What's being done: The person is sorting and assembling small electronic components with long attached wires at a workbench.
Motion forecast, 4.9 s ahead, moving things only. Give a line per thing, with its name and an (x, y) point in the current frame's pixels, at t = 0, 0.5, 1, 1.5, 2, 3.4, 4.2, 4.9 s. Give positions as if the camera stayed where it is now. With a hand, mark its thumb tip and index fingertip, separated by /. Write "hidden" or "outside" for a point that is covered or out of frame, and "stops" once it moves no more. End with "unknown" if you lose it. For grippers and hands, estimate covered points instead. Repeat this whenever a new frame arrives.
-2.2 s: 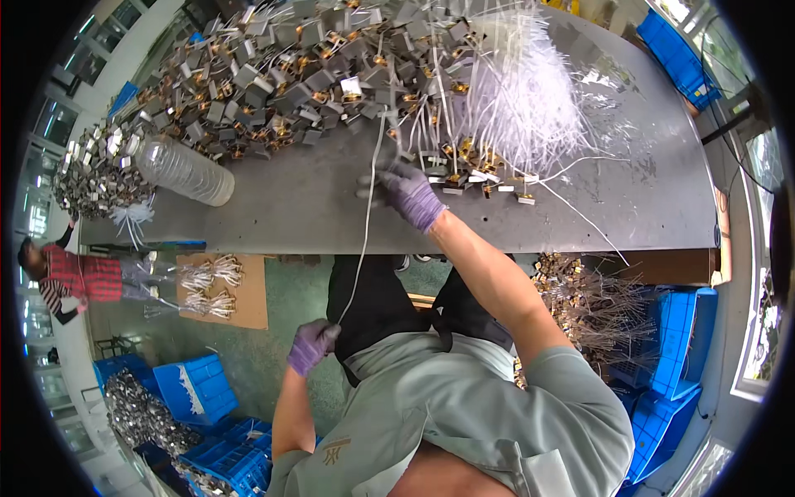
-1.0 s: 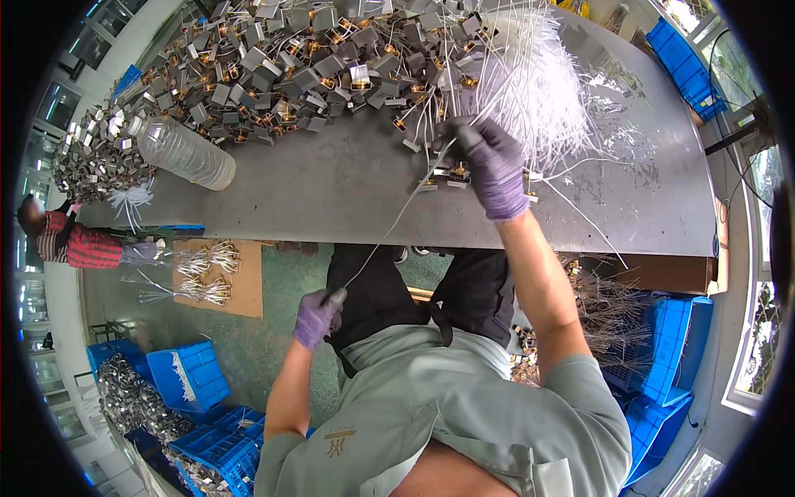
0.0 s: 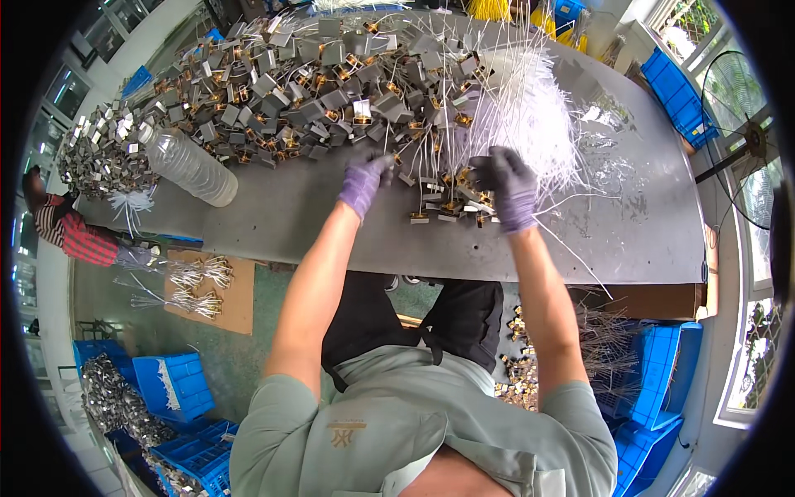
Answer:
metal component with long wire: (386, 139) (345, 243) (361, 226) (354, 250) (370, 232) hidden hidden hidden
bundle of wired brass components: (460, 168) (460, 168) (460, 168) (460, 168) (460, 168) (478, 169) (478, 158) (468, 162)
left hand: (389, 158)/(389, 159) (316, 334)/(321, 346) (285, 348)/(291, 367) (304, 333)/(313, 352) (327, 255)/(349, 279) (476, 151)/(459, 133) (500, 155)/(489, 144) (491, 148)/(489, 147)
right hand: (494, 150)/(486, 151) (374, 175)/(367, 172) (420, 148)/(413, 143) (378, 210)/(377, 215) (363, 237)/(366, 248) (500, 167)/(513, 159) (477, 172)/(496, 151) (542, 199)/(544, 196)

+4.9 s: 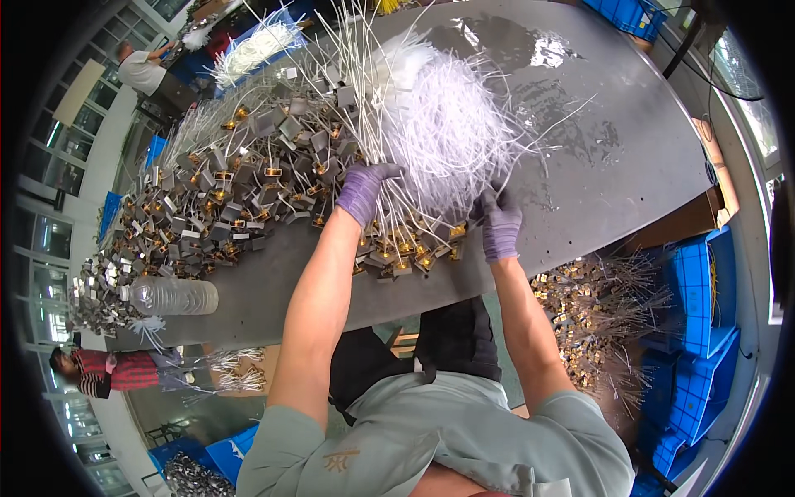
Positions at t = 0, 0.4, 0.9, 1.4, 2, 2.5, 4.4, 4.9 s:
bundle of wired brass components: (388, 193) (397, 196) (417, 202) (412, 222) (405, 236) (354, 272) (224, 317) (217, 281)
left hand: (402, 168)/(402, 165) (403, 168)/(413, 165) (437, 176)/(433, 166) (429, 180)/(433, 180) (416, 193)/(423, 198) (382, 248)/(393, 230) (181, 269)/(166, 216) (180, 206)/(184, 194)
right hand: (484, 192)/(488, 185) (457, 166)/(445, 159) (429, 207)/(438, 164) (449, 187)/(442, 180) (449, 179)/(449, 173) (357, 171)/(341, 125) unknown

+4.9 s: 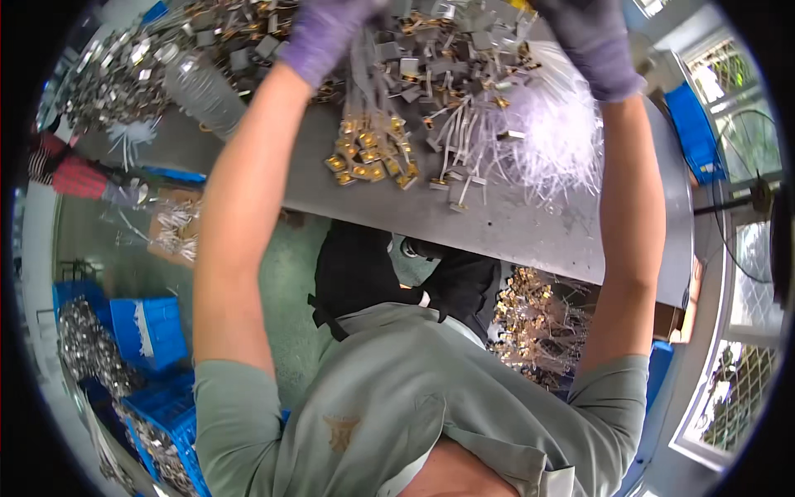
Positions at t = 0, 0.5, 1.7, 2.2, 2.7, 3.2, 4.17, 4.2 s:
bundle of wired brass components: (366, 87) (396, 74) (363, 75) (355, 69) (368, 60) (373, 50) (388, 63) (390, 63)
white tie strip: hidden hidden hidden hidden hidden (552, 53) (445, 65) (447, 66)
small loose brass component: (457, 199) (467, 193) (528, 234) hidden hidden hidden hidden hidden
left hand: outside outside (389, 12)/(402, 14) (372, 36)/(403, 10) (392, 23)/(392, 37) (393, 28)/(389, 43) (398, 67)/(408, 47) (401, 66)/(410, 46)
right hand: outside (479, 155)/(486, 163) (563, 222)/(556, 214) (408, 127)/(408, 121) (535, 82)/(533, 71) (549, 56)/(556, 42) (496, 76)/(490, 82) (501, 84)/(496, 90)

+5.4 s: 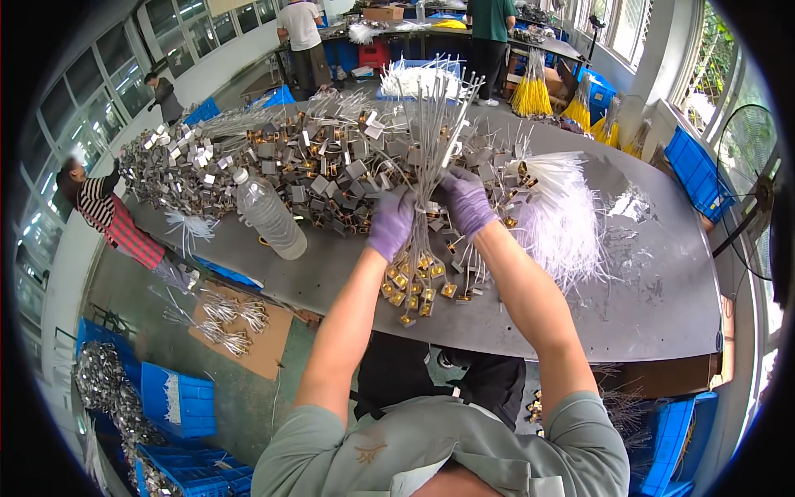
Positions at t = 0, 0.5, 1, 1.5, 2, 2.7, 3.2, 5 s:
bundle of wired brass components: (422, 205) (422, 207) (416, 211) (414, 212) (406, 214) (405, 219) (387, 217) (581, 362)
white tie strip: (450, 149) (437, 188) (375, 218) (377, 228) (398, 210) (384, 202) (378, 207) hidden
left hand: (411, 190)/(414, 200) (428, 212)/(427, 200) (411, 217)/(402, 193) (408, 196)/(394, 191) (368, 213)/(378, 213) (415, 232)/(409, 221) (390, 203)/(379, 201) (351, 308)/(353, 306)
right hand: (437, 169)/(428, 172) (419, 235)/(400, 221) (422, 216)/(411, 195) (415, 206)/(402, 185) (452, 213)/(450, 209) (417, 230)/(389, 218) (430, 242)/(417, 222) (711, 430)/(735, 383)

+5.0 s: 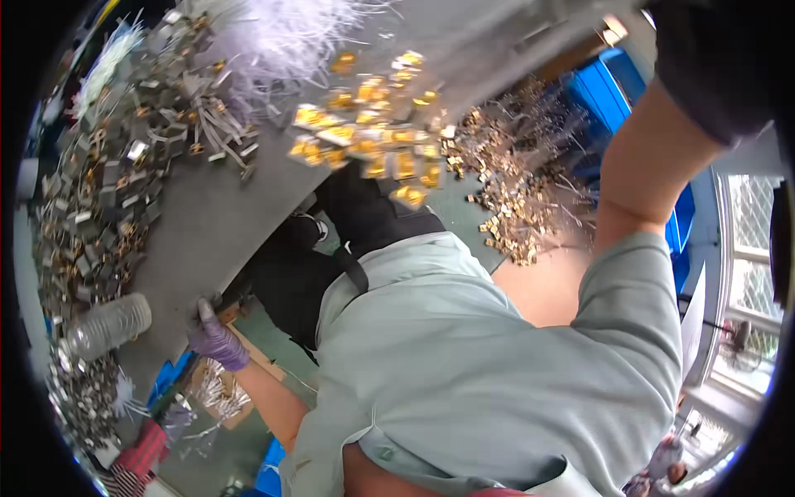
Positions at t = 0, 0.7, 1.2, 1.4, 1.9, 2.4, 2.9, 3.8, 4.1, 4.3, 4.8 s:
bundle of wired brass components: (435, 93) (536, 256) (581, 286) (580, 273) (560, 250) hidden hidden hidden hidden hidden hidden
small bunch of white plastic strips: hidden hidden hidden hidden hidden hidden (357, 57) (352, 130) (317, 146) (311, 158) (343, 132)
left hand: (200, 303)/(202, 297) (274, 207)/(268, 203) (321, 184)/(316, 179) (326, 188)/(322, 183) (330, 215)/(326, 210) (258, 230)/(256, 229) (263, 229)/(259, 228) (370, 129)/(372, 128) (324, 133)/(339, 129) (310, 142)/(326, 137) (241, 150)/(237, 144)

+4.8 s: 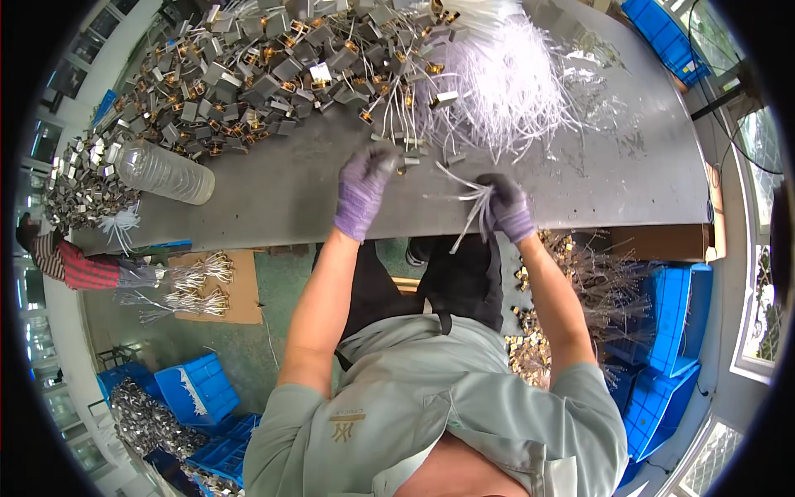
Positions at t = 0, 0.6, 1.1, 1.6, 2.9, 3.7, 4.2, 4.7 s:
small bunch of white plastic strips: (476, 199) (467, 139) hidden hidden hidden hidden hidden hidden
metal component with long wire: (397, 143) (363, 164) (362, 204) (374, 196) hidden hidden hidden hidden
metal component with long wire: hidden hidden hidden hidden (396, 63) (366, 191) (383, 187) (403, 153)
left hand: (399, 155)/(396, 144) (370, 195)/(371, 185) (308, 318)/(308, 336) (303, 300)/(302, 318) (419, 73)/(394, 55) (323, 299)/(318, 305) (296, 300)/(290, 306) (340, 227)/(339, 235)
right hand: (492, 182)/(489, 173) (461, 141)/(454, 140) (403, 101)/(398, 100) (432, 87)/(423, 93) (454, 110)/(452, 122) (401, 103)/(395, 104) (445, 72)/(433, 73) (443, 86)/(430, 89)

